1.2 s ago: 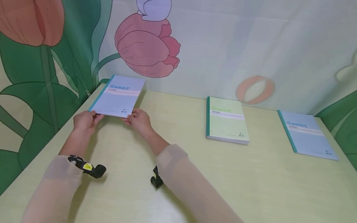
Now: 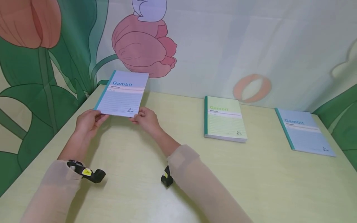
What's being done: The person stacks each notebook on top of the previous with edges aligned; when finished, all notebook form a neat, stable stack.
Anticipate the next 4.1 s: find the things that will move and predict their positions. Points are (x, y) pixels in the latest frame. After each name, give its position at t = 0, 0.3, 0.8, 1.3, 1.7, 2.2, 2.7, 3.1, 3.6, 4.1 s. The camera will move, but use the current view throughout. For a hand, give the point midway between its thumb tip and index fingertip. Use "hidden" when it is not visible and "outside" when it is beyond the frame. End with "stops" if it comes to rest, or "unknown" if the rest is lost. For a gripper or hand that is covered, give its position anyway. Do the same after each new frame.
light blue Gambit notebook: (122, 94) (124, 94) (127, 95) (130, 95) (135, 96) (139, 96) (144, 95) (147, 96) (150, 96) (154, 98)
left hand: (108, 109) (109, 110) (111, 110) (113, 112) (118, 113) (123, 111) (127, 111) (130, 112) (134, 112) (138, 114)
right hand: (138, 113) (140, 114) (142, 115) (145, 116) (150, 117) (155, 117) (159, 117) (162, 118) (165, 117) (169, 118)

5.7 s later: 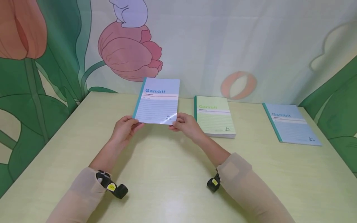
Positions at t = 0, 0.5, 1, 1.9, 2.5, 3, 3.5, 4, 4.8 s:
light blue Gambit notebook: (157, 101) (162, 101) (165, 100) (173, 98) (179, 97) (183, 97) (189, 98) (193, 99) (197, 101)
left hand: (142, 117) (147, 118) (149, 117) (157, 115) (162, 114) (166, 114) (171, 115) (176, 116) (181, 117)
right hand: (172, 120) (177, 121) (181, 120) (188, 119) (193, 118) (197, 118) (203, 119) (206, 120) (212, 121)

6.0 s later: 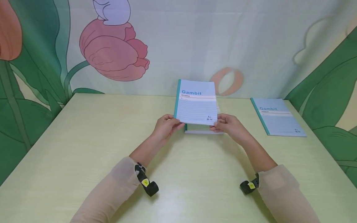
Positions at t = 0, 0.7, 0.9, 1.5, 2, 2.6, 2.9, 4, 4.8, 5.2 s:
light blue Gambit notebook: (196, 102) (201, 103) (202, 104) (206, 105) (207, 106) (207, 108) (206, 109) (204, 111) stops
left hand: (179, 119) (184, 120) (185, 121) (189, 122) (190, 123) (190, 123) (190, 123) (190, 126) (187, 126) (187, 127)
right hand: (210, 121) (215, 122) (216, 122) (220, 122) (223, 122) (223, 121) (222, 121) (221, 123) stops

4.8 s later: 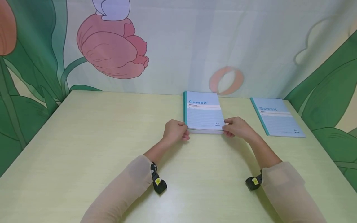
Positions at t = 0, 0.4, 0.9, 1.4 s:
right hand: (220, 125) (219, 125) (220, 125) (232, 122)

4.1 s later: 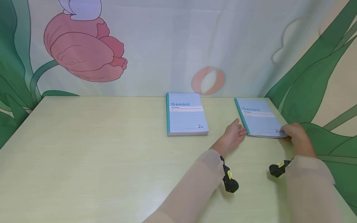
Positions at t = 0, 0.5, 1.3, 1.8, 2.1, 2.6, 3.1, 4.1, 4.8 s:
light blue Gambit notebook: (260, 117) (258, 116) (255, 115) (254, 112) (252, 110) (248, 106) (245, 102) (242, 98) (233, 96)
left hand: (235, 122) (239, 124) (239, 125) (236, 124) (234, 122) (229, 119) (225, 118) (222, 114) (213, 113)

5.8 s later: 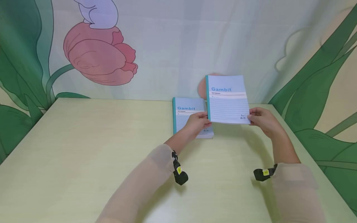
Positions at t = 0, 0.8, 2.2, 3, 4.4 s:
light blue Gambit notebook: (228, 99) (221, 97) (209, 96) (200, 99) (194, 107)
left hand: (208, 116) (202, 116) (190, 115) (182, 119) (177, 122)
right hand: (241, 113) (236, 112) (224, 112) (217, 115) (211, 118)

